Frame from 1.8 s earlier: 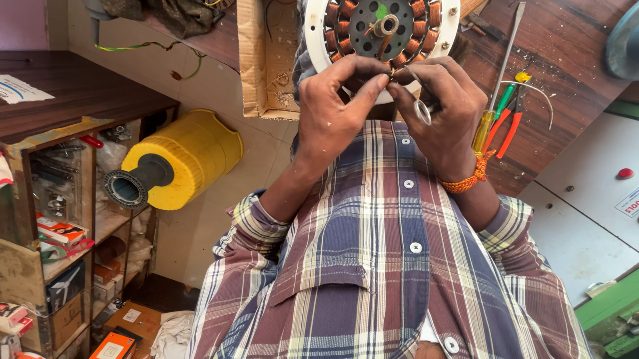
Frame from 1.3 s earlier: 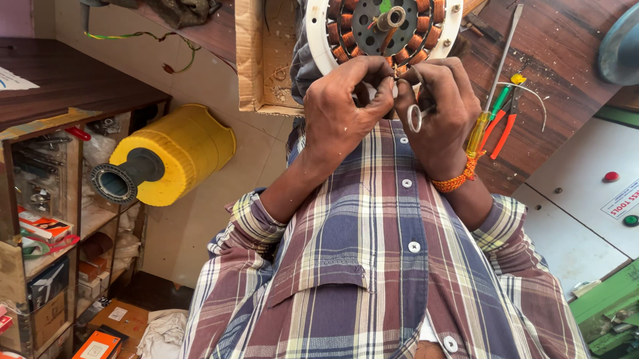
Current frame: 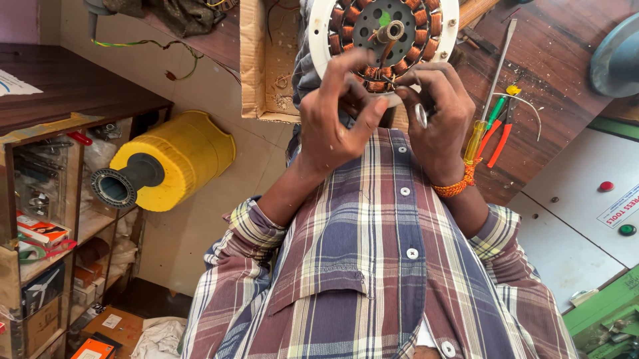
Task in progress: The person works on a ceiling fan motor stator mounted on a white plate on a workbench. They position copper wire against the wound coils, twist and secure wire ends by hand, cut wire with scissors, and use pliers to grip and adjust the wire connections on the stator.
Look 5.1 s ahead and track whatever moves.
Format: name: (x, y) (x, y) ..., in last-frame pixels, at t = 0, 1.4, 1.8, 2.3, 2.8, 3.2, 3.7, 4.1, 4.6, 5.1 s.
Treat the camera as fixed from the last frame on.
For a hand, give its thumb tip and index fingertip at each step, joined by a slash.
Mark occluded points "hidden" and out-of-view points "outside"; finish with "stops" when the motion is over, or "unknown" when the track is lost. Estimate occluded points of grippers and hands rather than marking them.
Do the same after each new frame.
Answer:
steel scissors: (420, 111) (441, 119) (450, 100) (487, 88) (460, 102) stops
long red test wire: hidden hidden hidden hidden hidden hidden outside (102, 23) (148, 133) (177, 163)
left hand: (381, 96)/(369, 66) (391, 96)/(388, 84) (395, 95)/(395, 88) (318, 89)/(299, 54) (255, 82)/(253, 81) (100, 78)/(131, 82) outside (187, 104)/(196, 109) (168, 108)/(199, 111) (154, 116)/(178, 119)
right hand: (399, 85)/(407, 80) (421, 91)/(417, 93) (414, 85)/(417, 88) (476, 80)/(482, 77) (520, 51)/(522, 35) (357, 121)/(357, 126) (281, 148)/(286, 154) (269, 179)/(277, 178) (243, 161)/(243, 133) (403, 266)/(402, 254)

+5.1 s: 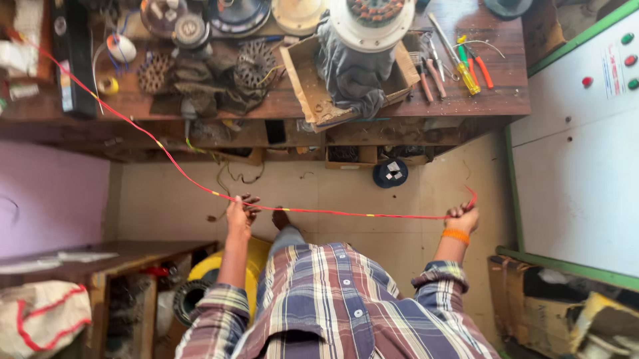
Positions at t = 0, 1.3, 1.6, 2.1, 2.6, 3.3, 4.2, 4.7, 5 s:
long red test wire: (262, 207) hidden (231, 155) (275, 113) (285, 123) (277, 134) stops
left hand: (235, 176)/(252, 175) outside (140, 37)/(153, 34) (406, 124)/(404, 113) (377, 113)/(379, 114) (364, 101)/(367, 102) (359, 98)/(362, 100) stops

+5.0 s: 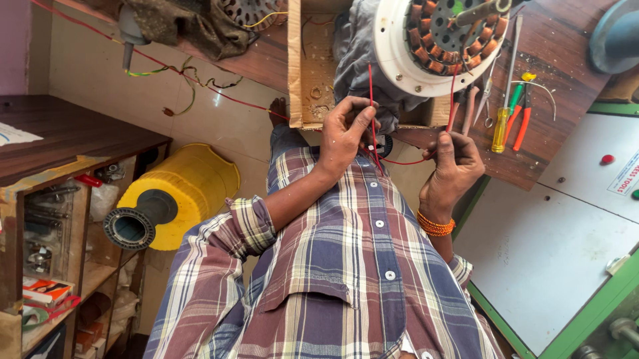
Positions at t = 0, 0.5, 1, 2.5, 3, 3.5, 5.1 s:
long red test wire: (258, 108) (259, 107) (260, 108) (228, 119) (196, 106) (165, 93) outside
left hand: (370, 109)/(374, 108) (370, 108)/(373, 107) (365, 108)/(369, 107) (324, 111)/(323, 99) outside outside outside
right hand: (445, 135)/(443, 136) (445, 142)/(444, 143) (461, 152)/(473, 146) (412, 160)/(413, 156) unknown

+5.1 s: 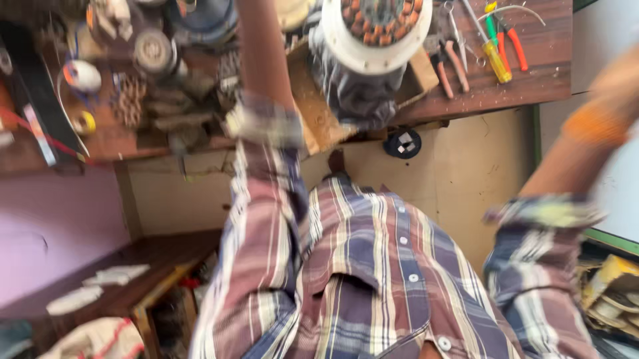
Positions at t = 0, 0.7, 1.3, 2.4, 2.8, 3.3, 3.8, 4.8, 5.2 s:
steel scissors: (460, 40) (460, 40) (460, 40) (460, 40) (460, 40) (460, 40) (460, 40) (516, 31) (495, 57)
left hand: outside (362, 76)/(362, 73) (399, 49)/(394, 28) (394, 46)/(384, 31) (398, 55)/(388, 42) (395, 52)/(393, 45) (386, 55)/(383, 51) (398, 50)/(383, 55) (381, 66)/(374, 57)
right hand: outside/(626, 23) (407, 37)/(412, 29) (411, 46)/(408, 43) (401, 49)/(404, 41) (401, 53)/(404, 46) (404, 56)/(406, 49) (456, 31)/(445, 46) (505, 29)/(518, 23) (496, 54)/(492, 55)

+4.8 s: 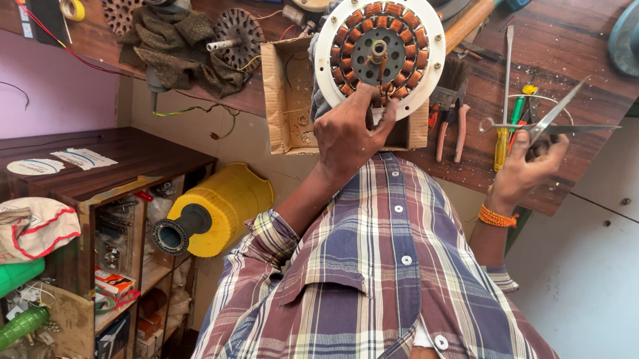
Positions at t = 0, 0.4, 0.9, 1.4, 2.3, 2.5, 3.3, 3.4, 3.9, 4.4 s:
steel scissors: (538, 129) (507, 143) (498, 149) (520, 133) (519, 130) (486, 128) hidden hidden hidden hidden
left hand: (394, 101)/(378, 97) (368, 109)/(366, 97) (355, 96)/(366, 107) (369, 107)/(358, 80) (380, 97)/(380, 94) (388, 91)/(387, 84) (399, 91)/(399, 88) (400, 84)/(400, 83) (404, 110)/(398, 85) (404, 100)/(399, 96)
right hand: (530, 119)/(548, 119) (508, 140)/(507, 135) (503, 147)/(500, 139) (515, 147)/(529, 140) (532, 130)/(503, 123) (498, 115)/(480, 124) (406, 102)/(410, 83) (410, 99)/(412, 85) (417, 91)/(418, 86) (412, 105)/(421, 86)

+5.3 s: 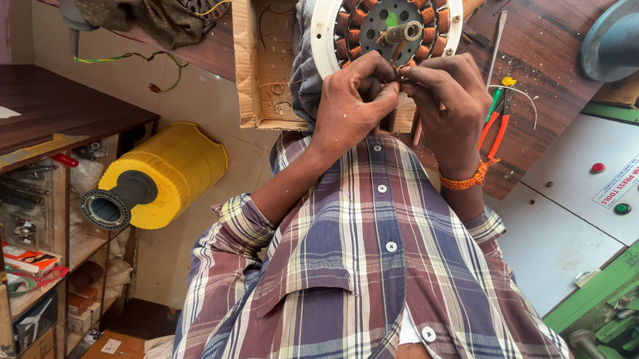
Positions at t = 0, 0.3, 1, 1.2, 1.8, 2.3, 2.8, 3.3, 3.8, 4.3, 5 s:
left hand: (394, 87)/(390, 86) (399, 89)/(384, 91) (399, 92)/(385, 92) (402, 92)/(395, 65) (398, 88)/(399, 77) (403, 96)/(392, 95) (376, 77)/(377, 78) (384, 81)/(386, 84) (394, 84)/(390, 75) (393, 82)/(395, 68) (376, 75)/(374, 64)
right hand: (403, 84)/(410, 66) (405, 80)/(414, 82) (418, 83)/(421, 90) (421, 78)/(424, 83) (405, 89)/(415, 82) (413, 91)/(419, 95) (536, 71)/(532, 69) (507, 86)/(503, 114) (426, 84)/(431, 69) (417, 70)/(412, 71) (461, 77)/(455, 61)

